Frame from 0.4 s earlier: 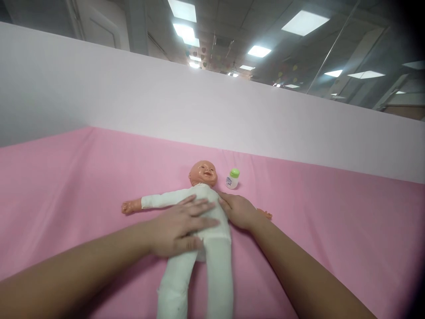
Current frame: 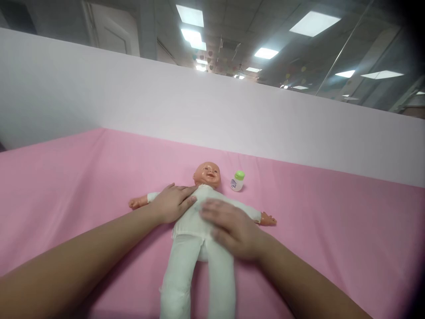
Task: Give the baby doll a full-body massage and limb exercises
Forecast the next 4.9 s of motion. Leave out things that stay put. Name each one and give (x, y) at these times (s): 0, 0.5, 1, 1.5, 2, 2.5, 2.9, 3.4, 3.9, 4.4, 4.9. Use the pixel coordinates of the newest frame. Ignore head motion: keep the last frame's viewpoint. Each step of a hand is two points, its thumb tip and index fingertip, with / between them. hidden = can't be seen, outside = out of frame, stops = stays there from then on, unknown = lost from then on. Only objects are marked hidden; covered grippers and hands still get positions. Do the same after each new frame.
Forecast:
left hand: (196, 197)/(200, 187) (196, 198)/(200, 188) (166, 197)/(162, 183) (159, 189)/(153, 178) (154, 181)/(153, 175) (156, 183)/(154, 181) (154, 179)/(152, 181) (155, 181)/(153, 180) (155, 183)/(155, 179) (156, 179)/(150, 184) (156, 184)/(155, 180)
right hand: (211, 234)/(200, 216) (212, 217)/(209, 194) (248, 209)/(249, 198) (258, 212)/(262, 210) (267, 201)/(264, 194) (266, 201)/(265, 197) (264, 195)/(260, 197) (264, 198)/(265, 198) (263, 195)/(260, 194) (262, 195)/(264, 200) (263, 197)/(259, 193)

